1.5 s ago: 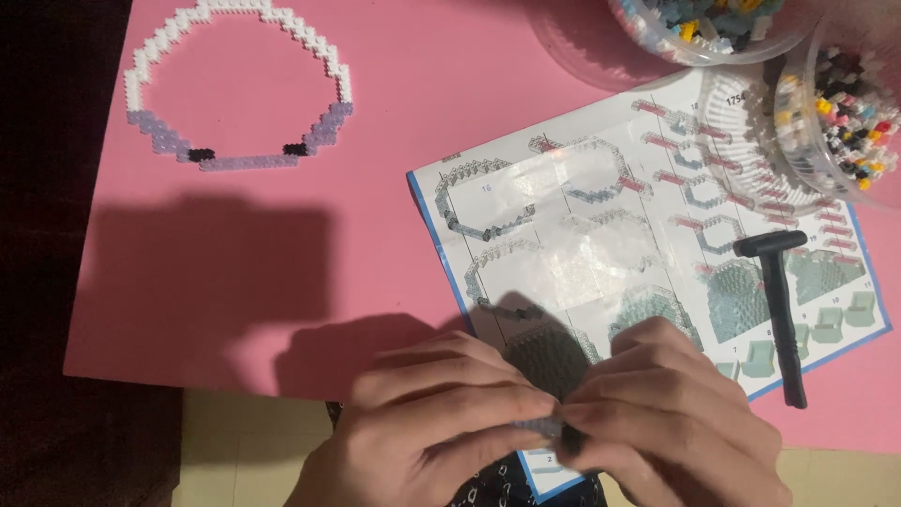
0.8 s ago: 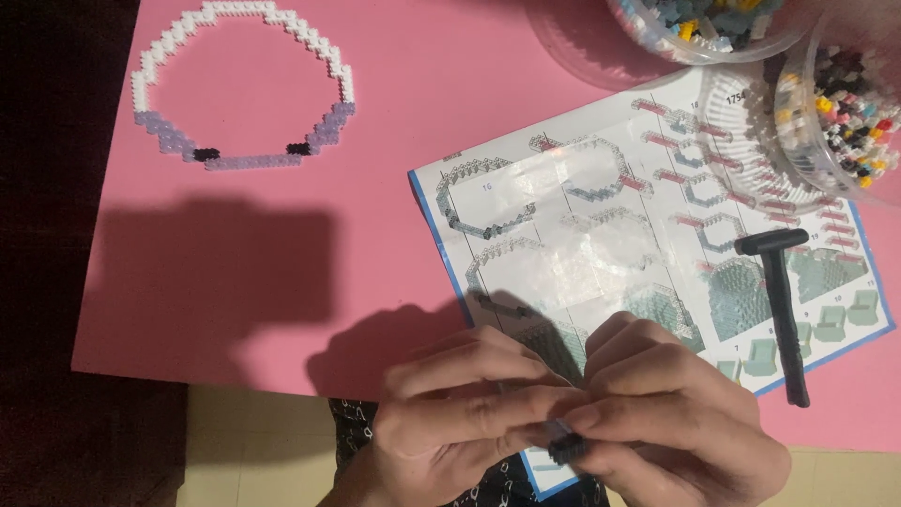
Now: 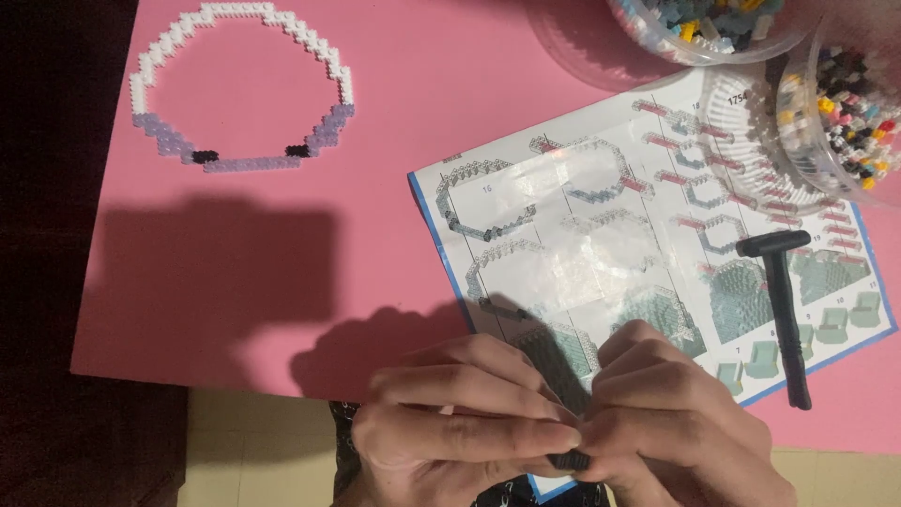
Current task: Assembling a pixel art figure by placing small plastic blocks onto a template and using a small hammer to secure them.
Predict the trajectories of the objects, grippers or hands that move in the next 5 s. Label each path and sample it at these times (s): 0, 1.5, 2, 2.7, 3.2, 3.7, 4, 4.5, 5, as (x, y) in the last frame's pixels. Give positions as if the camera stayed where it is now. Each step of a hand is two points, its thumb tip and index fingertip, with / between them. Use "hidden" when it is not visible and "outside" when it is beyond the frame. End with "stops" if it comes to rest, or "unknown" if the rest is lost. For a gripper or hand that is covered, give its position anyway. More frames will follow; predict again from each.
small black plastic hammer: (784, 304) (766, 304) (621, 316) (641, 333) (601, 324) (665, 359) (596, 322) (741, 293) (746, 278)
translucent lavender block strip with black end: (560, 458) (513, 287) (505, 287) (517, 286) (511, 291) (511, 292) (511, 292) (510, 295) (512, 305)
left hand: (565, 464)/(565, 432) (555, 397)/(537, 285) (554, 391)/(539, 286) (552, 385)/(503, 270) (546, 388)/(497, 274) (547, 386)/(498, 272) (546, 385)/(498, 273) (544, 363)/(498, 279) (496, 300)/(495, 310)
right hand: (585, 460)/(580, 435) (777, 353)/(792, 334) (657, 354)/(647, 329) (643, 364)/(641, 332) (648, 370)/(647, 337) (669, 388)/(656, 355) (654, 369)/(645, 348) (773, 335)/(765, 325) (667, 324)/(671, 315)

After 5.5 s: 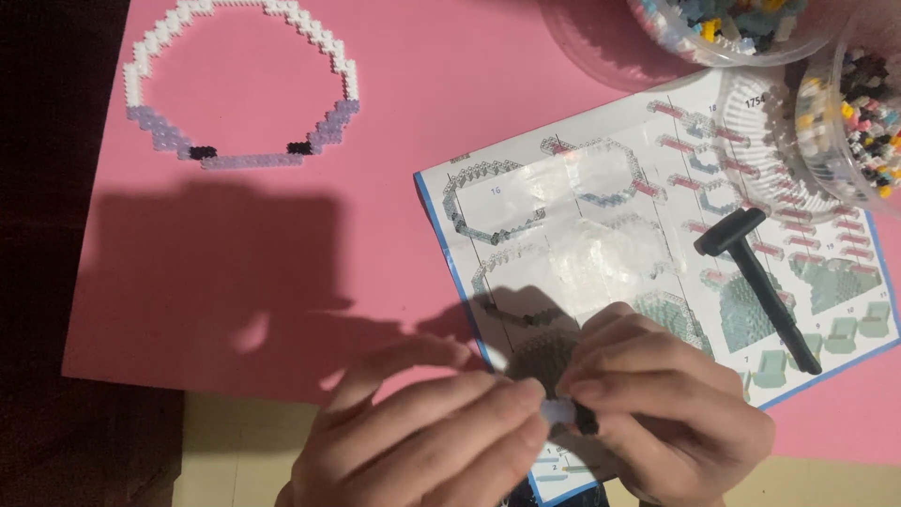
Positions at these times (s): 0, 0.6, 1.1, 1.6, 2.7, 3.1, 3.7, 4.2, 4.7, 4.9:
translucent lavender block strip with black end: (558, 411) (592, 480) (594, 481) (597, 469) (586, 458) (584, 452) (555, 361) (525, 318) (541, 316) (511, 265)
left hand: (539, 416)/(548, 419) (568, 476)/(572, 476) (568, 456)/(558, 461) (571, 449)/(565, 447) (610, 461)/(553, 428) (606, 483)/(551, 429) (527, 353)/(519, 333) (502, 303)/(486, 307) (558, 346)/(536, 281) (546, 317)/(519, 281)
right hand: (590, 425)/(582, 391) (619, 498)/(612, 447) (628, 499)/(615, 452) (606, 502)/(613, 438) (612, 483)/(608, 413) (603, 467)/(607, 403) (577, 378)/(600, 345) (553, 335)/(569, 306) (531, 345)/(553, 305) (683, 304)/(695, 291)

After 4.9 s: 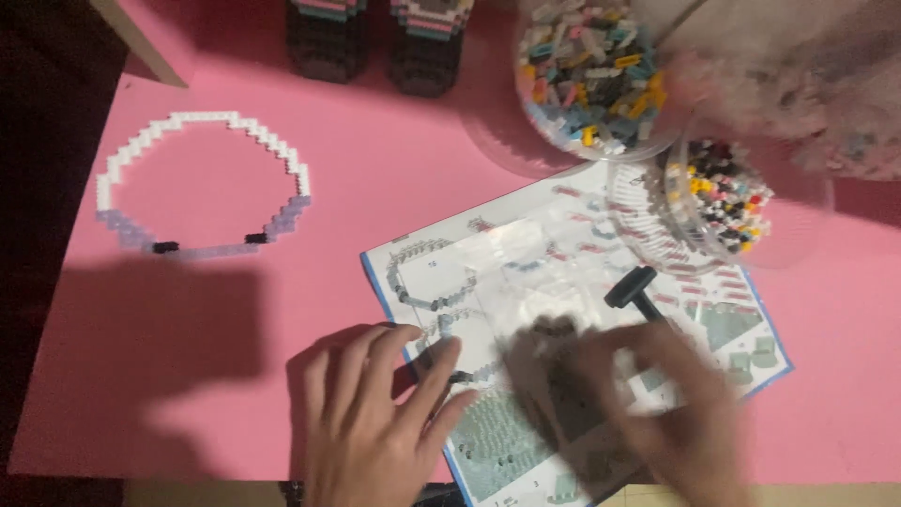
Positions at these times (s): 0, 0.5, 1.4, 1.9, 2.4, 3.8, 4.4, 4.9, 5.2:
translucent lavender block strip with black end: (445, 335) (453, 335) (447, 341) (441, 346) (440, 348) (526, 414) (536, 426) (523, 411) (527, 408)
left hand: (476, 379)/(452, 348) (443, 360)/(456, 356) (433, 346)/(434, 340) (415, 354)/(415, 339) (416, 347)/(412, 335) (500, 422)/(487, 397) (513, 434)/(492, 414) (537, 438)/(510, 406) (560, 447)/(526, 409)
right hand: (599, 357)/(607, 344) (726, 216)/(719, 195) unknown

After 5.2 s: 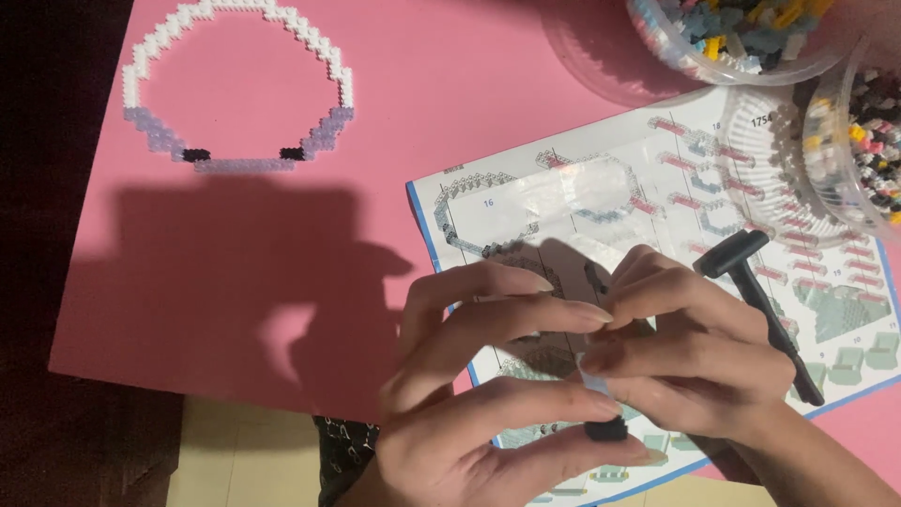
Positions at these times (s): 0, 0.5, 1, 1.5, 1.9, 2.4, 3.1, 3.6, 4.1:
translucent lavender block strip with black end: (597, 386) (634, 442) (608, 413) (597, 380) (597, 384) (611, 386) (631, 408) (616, 402) (602, 393)
left hand: (645, 444)/(608, 392) (677, 461)/(650, 389) (666, 471)/(650, 409) (641, 408)/(613, 369) (628, 374)/(592, 344) (621, 383)/(600, 321) (619, 370)/(630, 376) (620, 384)/(616, 380) (604, 380)/(595, 373)
right hand: (598, 377)/(599, 352) (616, 404)/(605, 382) (623, 413)/(612, 388) (612, 454)/(636, 380) (631, 428)/(621, 384) (647, 411)/(636, 354) (645, 422)/(644, 383) (637, 421)/(632, 384) (630, 412)/(612, 377)

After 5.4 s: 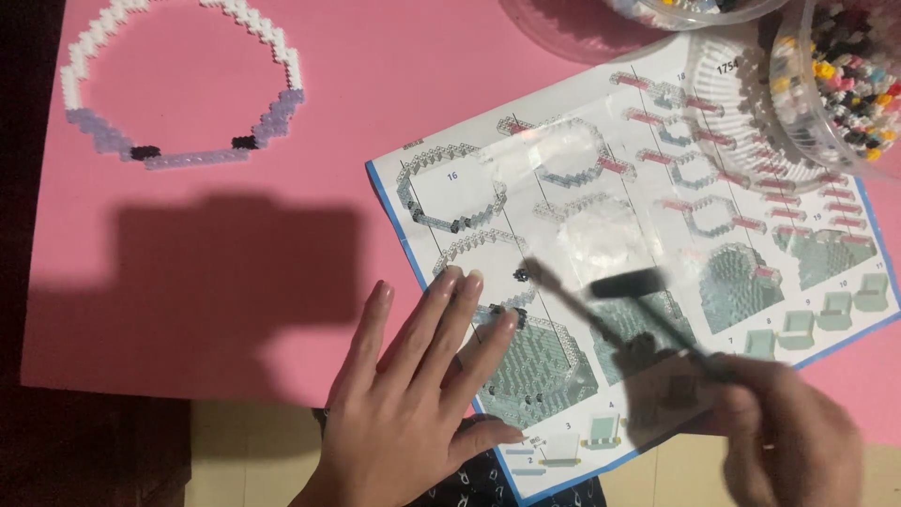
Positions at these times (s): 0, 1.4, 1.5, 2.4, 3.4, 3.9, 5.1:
small black plastic hammer: (673, 335) (615, 369) (578, 345) (625, 363) (770, 269) stops
translucent lavender block strip with black end: (494, 315) (489, 307) (489, 306) (489, 298) (476, 296) (461, 298) (537, 392)
left hand: (534, 442)/(516, 313) (509, 442)/(485, 315) (512, 438)/(485, 314) (501, 410)/(479, 306) (489, 404)/(477, 306) (462, 297)/(448, 297) (556, 382)/(507, 371)
right hand: (737, 389)/(719, 374) (630, 403)/(636, 374) (630, 397)/(635, 380) (679, 436)/(668, 438) (809, 316)/(815, 305) (621, 303)/(636, 292) (562, 417)/(562, 377)

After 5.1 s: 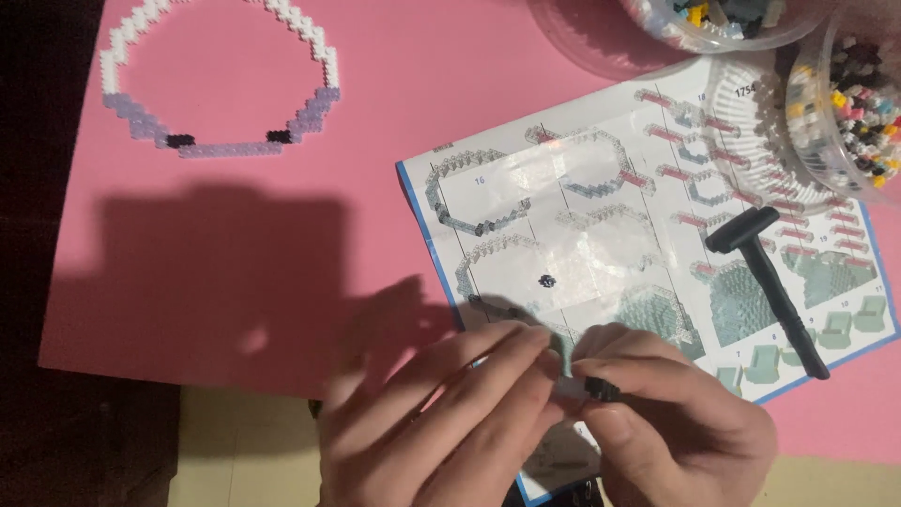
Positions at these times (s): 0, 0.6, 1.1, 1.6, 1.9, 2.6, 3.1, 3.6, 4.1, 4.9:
translucent lavender block strip with black end: (574, 387) (573, 413) (596, 430) (562, 391) (510, 323) (491, 286) (482, 265) (483, 257) (486, 263) (491, 273)
tiny black block: (546, 280) (546, 280) (546, 280) (546, 280) (546, 280) (553, 274) (544, 276) (528, 262) (531, 267) (534, 274)
left hand: (597, 377)/(549, 365) (561, 388)/(578, 384) (575, 411)/(585, 409) (558, 400)/(549, 386) (574, 421)/(507, 322) (492, 278)/(483, 273) (490, 264)/(469, 258) (491, 251)/(459, 255) (495, 243)/(451, 239) (460, 281)/(462, 257)
right hand: (596, 413)/(595, 375) (577, 437)/(589, 383) (603, 453)/(600, 403) (585, 393)/(583, 378) (540, 354)/(545, 337) (568, 297)/(565, 263) (544, 291)/(539, 262) (532, 289)/(520, 248) (542, 276)/(534, 254) (535, 287)/(531, 254)

